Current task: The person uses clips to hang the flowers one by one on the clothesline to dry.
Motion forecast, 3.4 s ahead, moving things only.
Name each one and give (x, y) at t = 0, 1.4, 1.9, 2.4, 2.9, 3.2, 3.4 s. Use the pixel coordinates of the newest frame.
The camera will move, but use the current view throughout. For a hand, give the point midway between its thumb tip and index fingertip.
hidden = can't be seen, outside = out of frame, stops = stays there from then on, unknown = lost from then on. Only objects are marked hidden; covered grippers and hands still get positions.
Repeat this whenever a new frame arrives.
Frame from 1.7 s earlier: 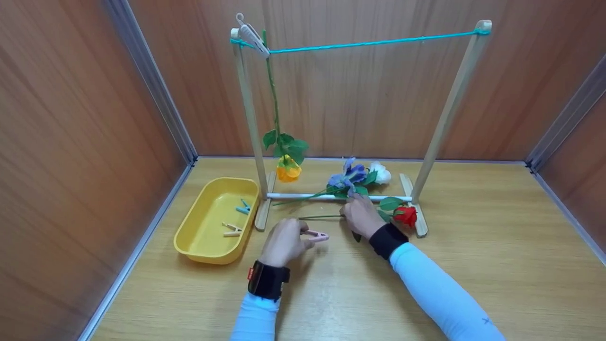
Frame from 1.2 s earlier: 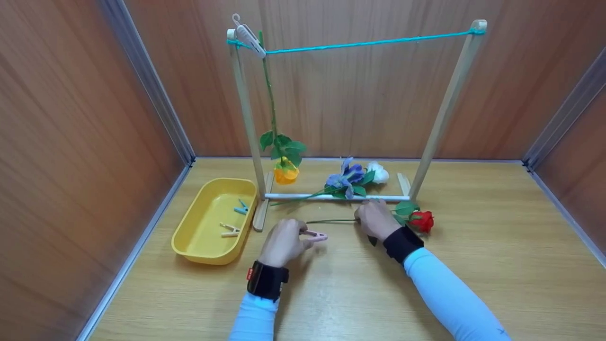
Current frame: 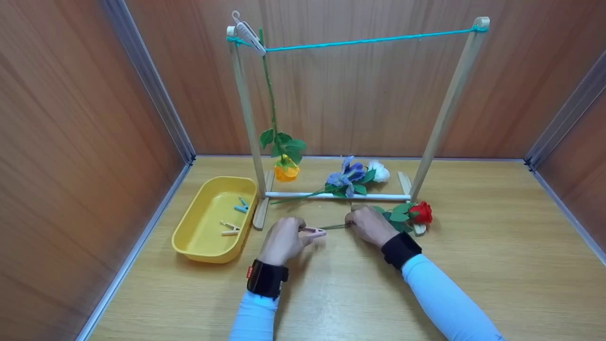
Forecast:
red rose: (386, 220) (366, 205) (367, 203) (354, 193) (343, 180) (339, 174) (337, 169)
pink clip: (314, 232) (312, 209) (309, 189) (305, 158) (299, 126) (295, 104) (295, 93)
left hand: (306, 236) (303, 211) (301, 189) (295, 161) (287, 129) (283, 108) (281, 96)
right hand: (346, 225) (344, 198) (344, 181) (340, 168) (332, 157) (326, 149) (323, 144)

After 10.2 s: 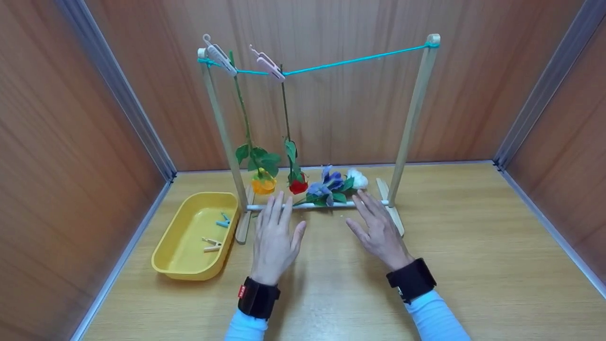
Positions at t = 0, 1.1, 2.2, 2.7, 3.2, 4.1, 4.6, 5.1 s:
cream clip: (212, 245) (212, 245) hidden hidden hidden (224, 220) (254, 214) (291, 220)
left hand: (295, 210) (255, 213) (212, 235) (212, 241) (211, 245) (212, 230) (247, 220) (284, 224)
right hand: (347, 209) (296, 214) (260, 208) (257, 210) (251, 218) (264, 222) (280, 218) (295, 216)

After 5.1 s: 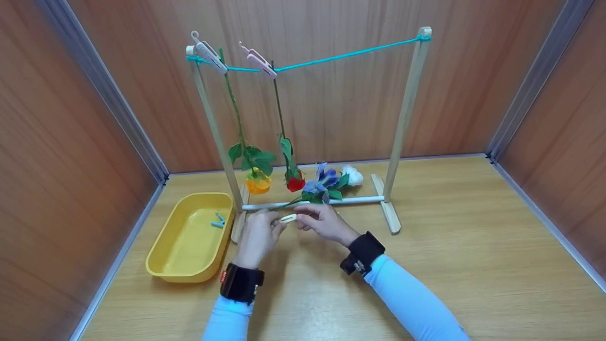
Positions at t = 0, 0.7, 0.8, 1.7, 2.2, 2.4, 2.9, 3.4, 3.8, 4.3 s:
cream clip: (287, 219) (309, 231) stops
white rose: (312, 196) (312, 196) (312, 196) (312, 196) (312, 196) (312, 196) (312, 196) (312, 195) (320, 197) (329, 194)
blue-purple iris: (323, 184) (323, 184) (323, 184) (323, 184) (323, 184) (323, 184) (323, 184) (323, 184) (330, 182) (338, 178)
left hand: (280, 223) (304, 234) stops
right hand: (291, 215) (308, 228) (309, 228) (310, 230) (315, 223) (313, 215) (307, 204) (307, 201) (310, 200) (313, 197)

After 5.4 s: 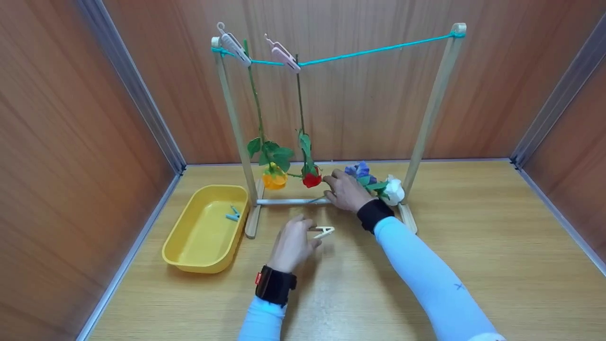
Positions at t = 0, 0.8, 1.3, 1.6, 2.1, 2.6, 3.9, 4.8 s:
white rose: (348, 183) (359, 189) (348, 201) (343, 204) (336, 204) (334, 205) (345, 194) (361, 213)
right hand: (321, 188) (330, 192) (323, 197) (324, 195) (318, 193) (324, 194) (361, 198) (389, 214)

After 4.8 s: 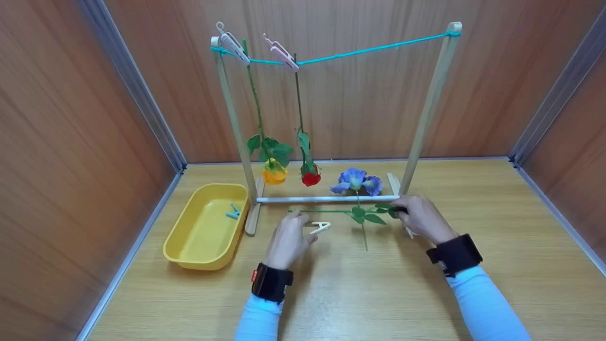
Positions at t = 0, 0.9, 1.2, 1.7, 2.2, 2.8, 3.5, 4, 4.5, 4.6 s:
cream clip: (320, 226) (312, 224) (312, 224) (312, 224) (312, 224) (313, 224) (313, 223) (313, 214) (319, 203) (320, 200)
white rose: (360, 212) (367, 236) (368, 236) (371, 253) (371, 253) (372, 252) (374, 247) (382, 229) (379, 205) (378, 201)
left hand: (311, 231) (305, 229) (304, 228) (304, 228) (304, 229) (305, 229) (305, 227) (305, 218) (311, 206) (312, 202)
right hand: (388, 213) (397, 235) (394, 231) (364, 227) (343, 241) (340, 246) (341, 240) (352, 216) (360, 192) (361, 188)

